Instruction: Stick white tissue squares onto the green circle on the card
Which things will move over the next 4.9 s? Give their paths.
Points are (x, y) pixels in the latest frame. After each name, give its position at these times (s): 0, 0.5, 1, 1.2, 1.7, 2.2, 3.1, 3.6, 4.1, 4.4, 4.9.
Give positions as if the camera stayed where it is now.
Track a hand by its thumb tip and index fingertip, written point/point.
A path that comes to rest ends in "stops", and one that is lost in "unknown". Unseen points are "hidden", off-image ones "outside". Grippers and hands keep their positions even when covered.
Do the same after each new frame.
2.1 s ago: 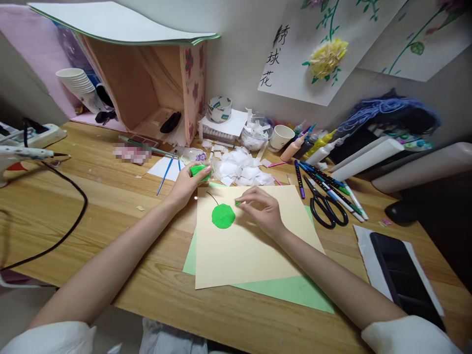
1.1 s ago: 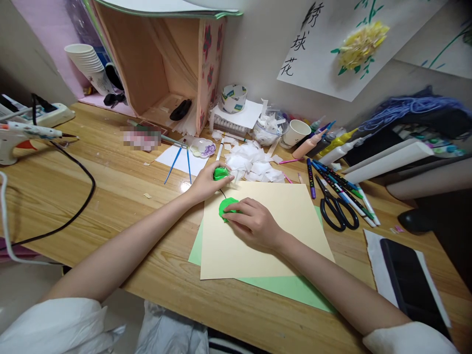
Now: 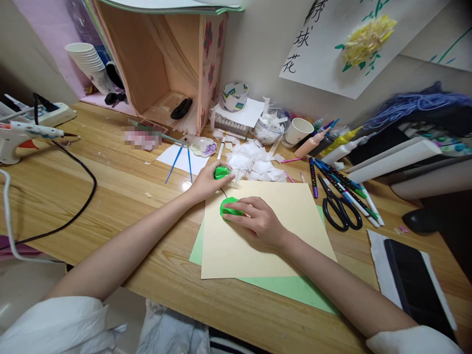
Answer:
green clay in clear plastic wrapper: (221, 172) (221, 172) (221, 171) (220, 172) (220, 172) (219, 172) (219, 170) (220, 171) (222, 175) (237, 188) (260, 170)
left hand: (234, 175)/(230, 171) (234, 175)/(230, 171) (234, 175)/(230, 171) (234, 176)/(230, 171) (234, 175)/(230, 170) (233, 174)/(228, 170) (233, 174)/(228, 169) (234, 174)/(228, 170) (231, 168)/(232, 167) (249, 186)/(248, 181) (216, 175)/(207, 176)
right hand: (236, 219)/(224, 217) (238, 219)/(226, 217) (236, 223)/(223, 221) (237, 221)/(224, 219) (235, 224)/(222, 219) (240, 217)/(227, 214) (256, 209)/(247, 208) (257, 213)/(246, 220) (259, 196)/(254, 184) (252, 192)/(254, 205) (279, 171)/(272, 186)

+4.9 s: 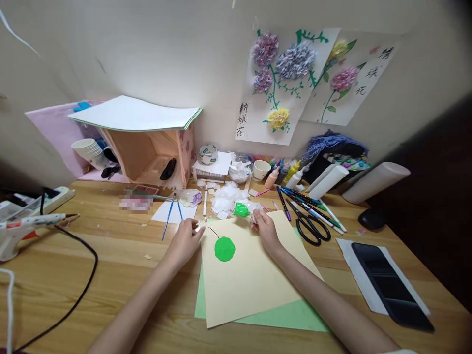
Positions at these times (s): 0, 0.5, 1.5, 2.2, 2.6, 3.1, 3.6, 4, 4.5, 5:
green clay in clear plastic wrapper: (242, 210) (249, 208) (300, 202) stops
thin tan sculpting tool: hidden hidden (279, 207) (271, 209) (282, 192) (257, 215) (244, 227) (259, 217) (246, 223) (242, 224)
white tissue square: hidden hidden hidden hidden (230, 194) (226, 213) (225, 232) stops
left hand: (207, 225)/(201, 226) (221, 232)/(214, 222) (232, 269)/(233, 236) (229, 218)/(229, 205) (234, 196)/(231, 197) (223, 211)/(221, 215) (223, 229)/(221, 232) stops
right hand: (255, 210)/(254, 222) (261, 208)/(255, 219) (298, 212)/(296, 213) (276, 203)/(278, 207) (280, 190)/(279, 193) (256, 214)/(254, 211) (239, 220)/(238, 215) (250, 218)/(242, 223) (237, 227)/(230, 231) (235, 227)/(230, 231)

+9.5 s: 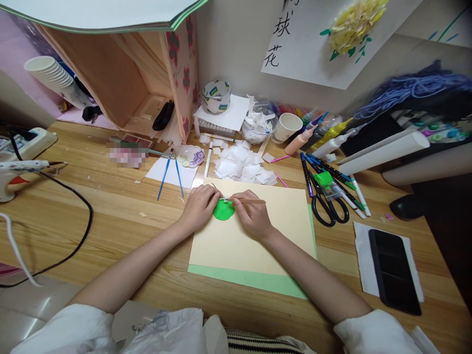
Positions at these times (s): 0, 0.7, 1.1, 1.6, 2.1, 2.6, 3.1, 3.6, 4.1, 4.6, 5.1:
thin tan sculpting tool: (246, 201) (246, 198) (271, 185) (268, 186) (251, 204) (246, 204) (255, 207) (255, 213) (244, 201) (244, 200) (249, 201)
white tissue square: hidden hidden (224, 172) (223, 166) (214, 186) (218, 205) (221, 202) (218, 208) (217, 191) (220, 198) (222, 198)
left hand: (219, 194)/(220, 200) (219, 194)/(221, 200) (225, 176)/(224, 170) (222, 162)/(222, 163) (210, 183)/(207, 187) (217, 199)/(214, 203) (217, 195)/(217, 197) (217, 200)/(216, 204) (213, 187)/(212, 190) (219, 190)/(218, 193) (222, 192)/(221, 194)
right hand: (235, 201)/(228, 202) (237, 199)/(230, 203) (263, 182)/(254, 184) (260, 185)/(251, 186) (238, 204)/(230, 204) (235, 203)/(228, 201) (240, 204)/(233, 202) (238, 210)/(232, 208) (234, 202)/(226, 201) (235, 201)/(227, 202) (238, 200)/(230, 199)

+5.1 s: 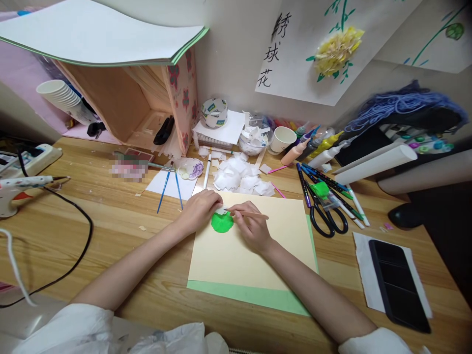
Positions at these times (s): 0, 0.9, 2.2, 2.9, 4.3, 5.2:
left hand: (221, 204)/(220, 206) (221, 202)/(221, 204) (221, 201)/(220, 204) (221, 202)/(220, 205) (227, 180)/(224, 182) (216, 170)/(215, 172)

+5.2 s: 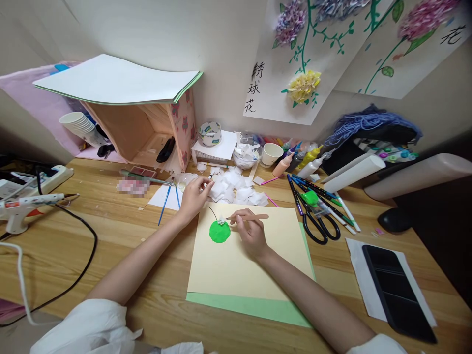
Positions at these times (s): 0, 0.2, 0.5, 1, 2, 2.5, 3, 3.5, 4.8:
thin tan sculpting tool: (247, 217) (247, 217) (246, 217) (242, 221) (239, 221) (236, 227) (237, 225) (237, 224) (241, 223)
white tissue square: hidden hidden (217, 185) (208, 194) (218, 226) (219, 225) (220, 222) stops
left hand: (213, 183)/(212, 185) (215, 188)/(214, 180) (215, 185)/(218, 183) (203, 186)/(204, 189) (216, 220)/(217, 221) (217, 219)/(218, 221) (216, 218)/(218, 220) (216, 216)/(217, 220) (215, 221)/(218, 220)
right hand: (238, 217)/(232, 223) (239, 217)/(232, 224) (238, 217)/(232, 223) (232, 223)/(226, 229) (231, 222)/(225, 223) (228, 228)/(221, 227) (228, 225)/(222, 226) (228, 226)/(222, 225) (232, 224)/(227, 226)

